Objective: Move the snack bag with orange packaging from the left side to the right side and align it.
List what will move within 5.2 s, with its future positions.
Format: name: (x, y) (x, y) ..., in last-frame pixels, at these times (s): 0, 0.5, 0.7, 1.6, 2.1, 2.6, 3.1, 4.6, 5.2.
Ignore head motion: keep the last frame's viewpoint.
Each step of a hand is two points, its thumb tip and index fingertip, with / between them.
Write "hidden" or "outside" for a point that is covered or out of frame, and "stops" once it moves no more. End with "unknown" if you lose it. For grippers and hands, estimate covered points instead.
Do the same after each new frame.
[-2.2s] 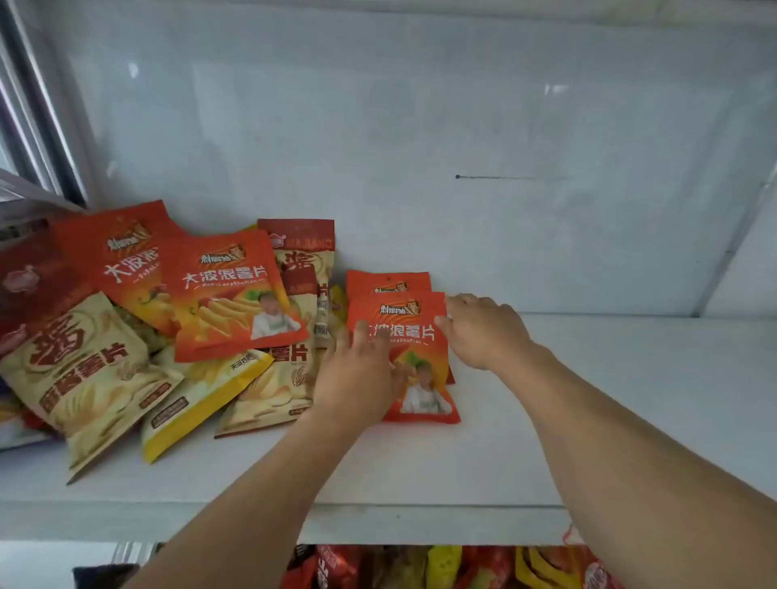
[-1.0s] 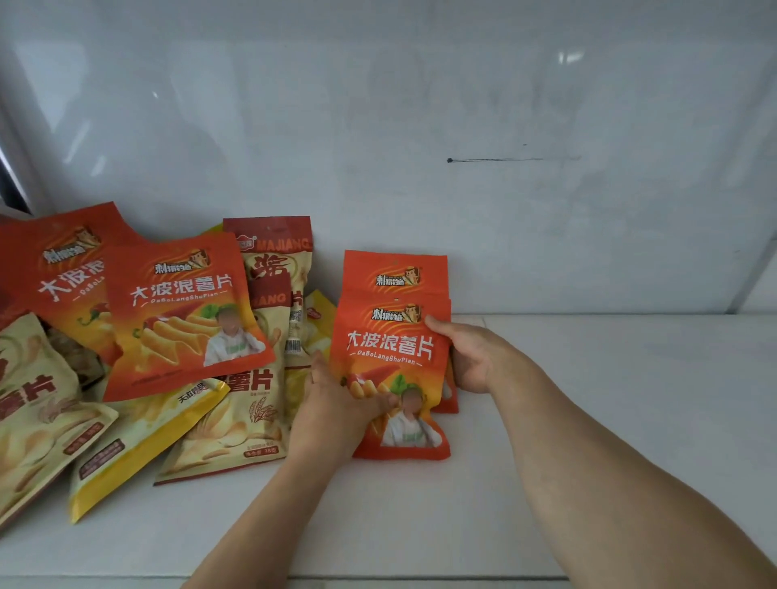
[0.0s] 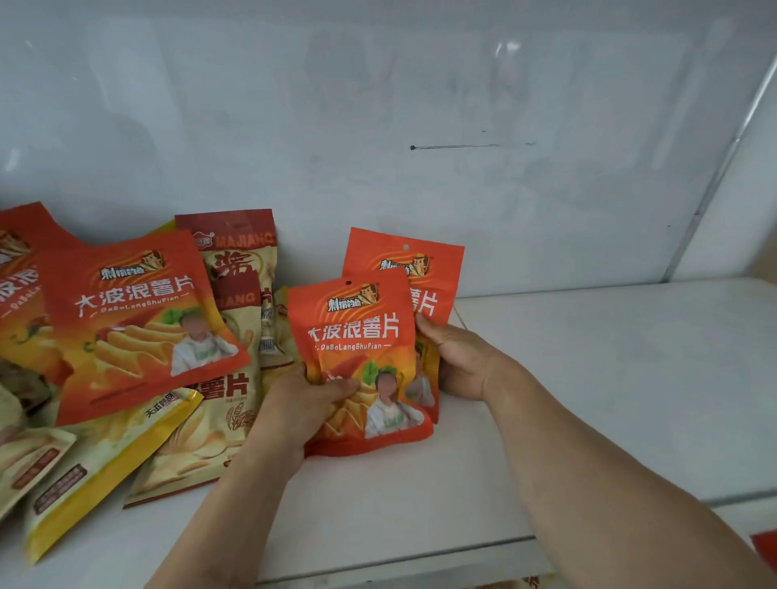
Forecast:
orange chip bag: (361, 362) (477, 356) (589, 357) outside outside outside (763, 269) outside outside
orange chip bag: (413, 291) (543, 323) (633, 323) outside (768, 254) (732, 214) stops
left hand: (361, 383)/(350, 367) (473, 376)/(465, 355) (579, 372)/(568, 354) (774, 312)/(761, 300) (775, 297)/(767, 288) outside/(752, 274) (761, 293)/(718, 279) (547, 403)/(531, 401) (322, 376)/(306, 371)
right hand: (408, 310)/(386, 324) (557, 314)/(541, 324) (650, 314)/(630, 323) outside outside/(770, 252) outside/(768, 242) (749, 243)/(740, 251) (598, 358)/(576, 351) (381, 336)/(370, 342)

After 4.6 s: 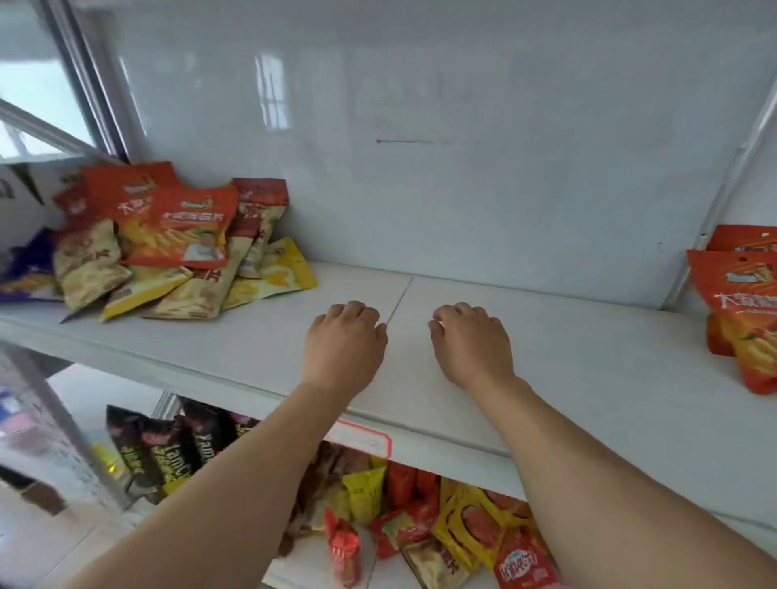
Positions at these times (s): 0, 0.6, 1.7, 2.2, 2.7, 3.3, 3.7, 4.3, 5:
orange chip bag: (185, 227) (185, 227) (148, 218) (156, 216) (163, 212) (177, 208) (212, 238) (368, 320) (631, 353)
orange chip bag: (128, 200) (128, 200) (128, 200) (151, 194) (172, 193) (190, 167) (265, 198) (469, 284) outside
left hand: (374, 335)/(368, 332) (230, 267)/(234, 268) (149, 216)/(149, 209) (157, 215)/(156, 209) (168, 215)/(167, 207) (185, 210)/(189, 198) (222, 237)/(231, 222) (371, 315)/(385, 299) (624, 343)/(630, 325)
right hand: (437, 318)/(438, 315) (281, 259)/(284, 266) (210, 198)/(205, 214) (210, 186)/(220, 214) (206, 183)/(228, 216) (225, 171)/(255, 209) (296, 210)/(306, 232) (483, 290)/(485, 317) outside

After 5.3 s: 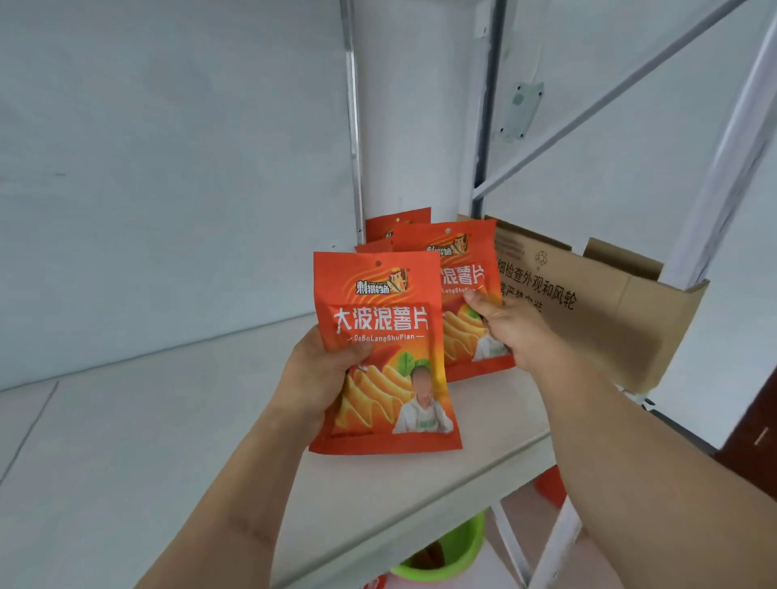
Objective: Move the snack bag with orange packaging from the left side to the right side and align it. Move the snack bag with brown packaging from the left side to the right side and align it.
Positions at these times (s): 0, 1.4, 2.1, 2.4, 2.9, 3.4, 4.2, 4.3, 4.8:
orange chip bag: (382, 352) (442, 312) (450, 311) stops
orange chip bag: (459, 298) (432, 241) stops
left hand: (374, 345)/(370, 327) (449, 304)/(433, 297) (380, 336)/(360, 327) (259, 396)/(243, 391) outside outside unknown
right hand: (458, 292)/(461, 305) (460, 288)/(466, 286) (431, 292)/(432, 271) (323, 366)/(316, 357) outside outside unknown

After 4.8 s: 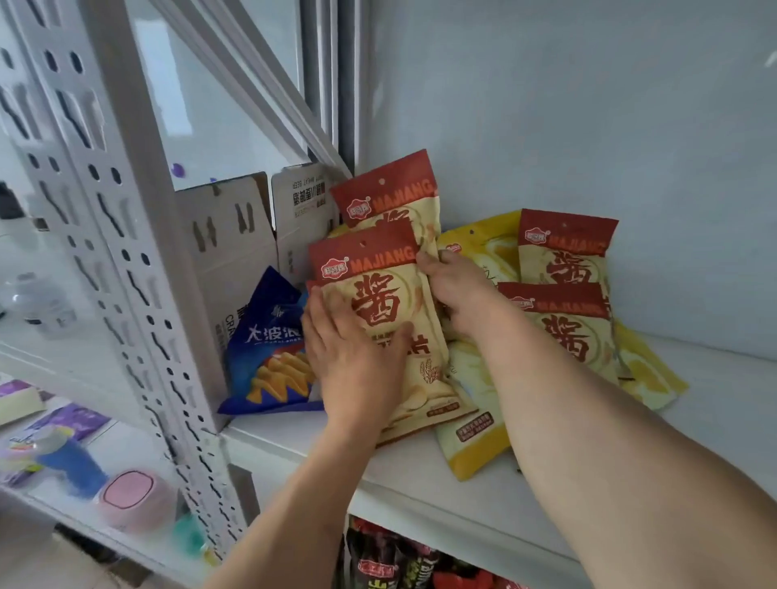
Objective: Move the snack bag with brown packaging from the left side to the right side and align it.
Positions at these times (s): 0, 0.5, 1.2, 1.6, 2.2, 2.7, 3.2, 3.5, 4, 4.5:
brown and beige Majiang chip bag: (382, 328) (474, 300) outside outside outside outside outside outside outside outside
brown and beige Majiang chip bag: (395, 219) (553, 206) outside outside outside outside outside outside stops
left hand: (407, 324)/(332, 291) (475, 299)/(434, 274) outside outside outside outside outside outside outside outside
right hand: (415, 250)/(410, 260) (536, 231)/(528, 251) outside outside outside outside outside outside outside outside

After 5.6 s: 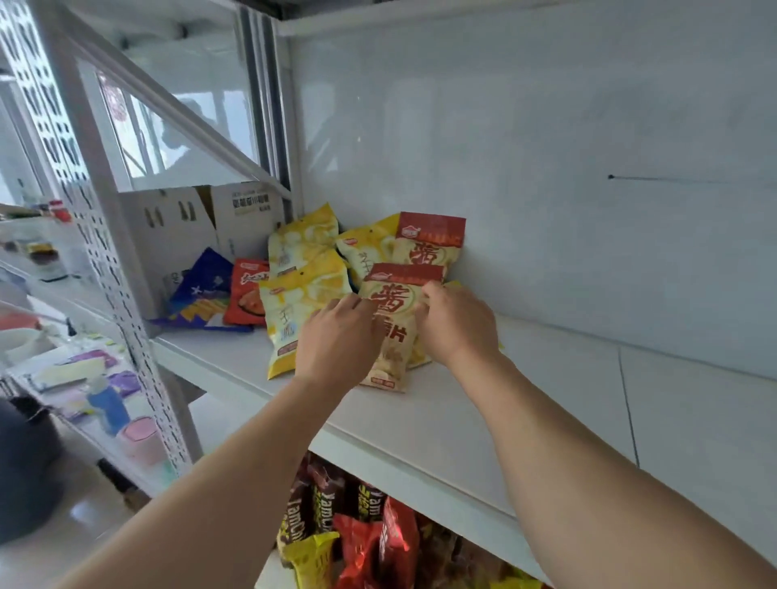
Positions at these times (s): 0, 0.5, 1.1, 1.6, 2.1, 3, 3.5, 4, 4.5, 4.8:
brown and beige Majiang chip bag: (391, 322) (387, 334) (424, 314) (492, 333) (643, 412) outside outside outside outside outside
brown and beige Majiang chip bag: (427, 249) (427, 256) (493, 240) (599, 256) outside outside outside outside stops
left hand: (377, 314)/(370, 315) (405, 314)/(363, 285) (426, 297)/(392, 256) (491, 327)/(483, 308) (651, 398)/(644, 392) outside outside outside outside outside
right hand: (424, 298)/(425, 301) (415, 266)/(435, 284) (460, 256)/(460, 268) (561, 264)/(557, 293) outside outside outside outside outside outside

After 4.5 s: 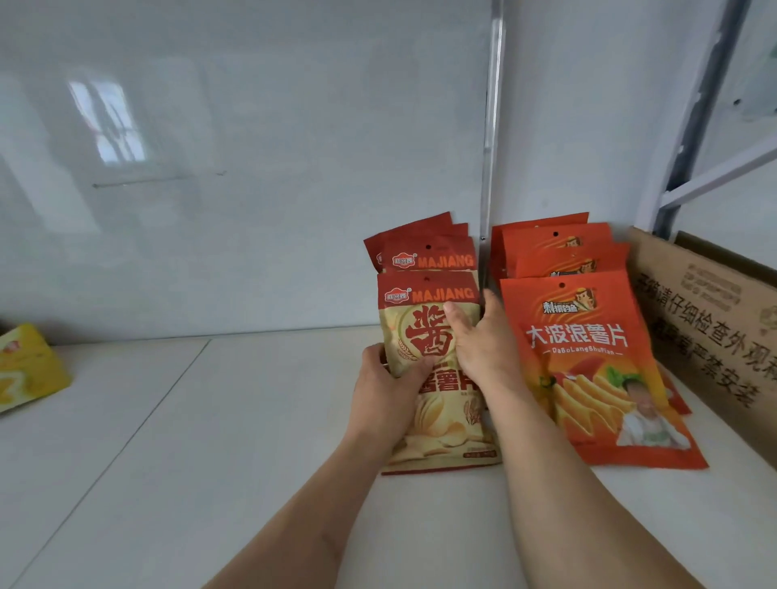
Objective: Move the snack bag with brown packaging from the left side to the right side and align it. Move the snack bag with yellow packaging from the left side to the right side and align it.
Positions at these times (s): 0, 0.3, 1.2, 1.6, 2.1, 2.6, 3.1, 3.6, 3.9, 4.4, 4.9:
yellow cheese snack bag: outside outside outside outside outside (40, 413) (156, 385) (274, 361) (296, 366) (322, 362) (360, 348)
yellow cheese snack bag: (27, 368) (27, 368) (27, 368) (11, 373) (4, 363) (20, 358) (118, 355) (290, 325) (316, 316) (319, 279) (304, 249)
left hand: (429, 350)/(397, 348) (338, 353)/(325, 345) outside outside outside outside outside (154, 386)/(142, 346) (205, 375)/(192, 341) (245, 350)/(228, 319) (288, 334)/(260, 304)
right hand: (446, 299)/(474, 291) (398, 301)/(418, 276) outside outside outside outside (24, 370)/(57, 360) (260, 323)/(272, 318) (300, 312)/(308, 307) (323, 282)/(337, 292) (308, 297)/(338, 307)

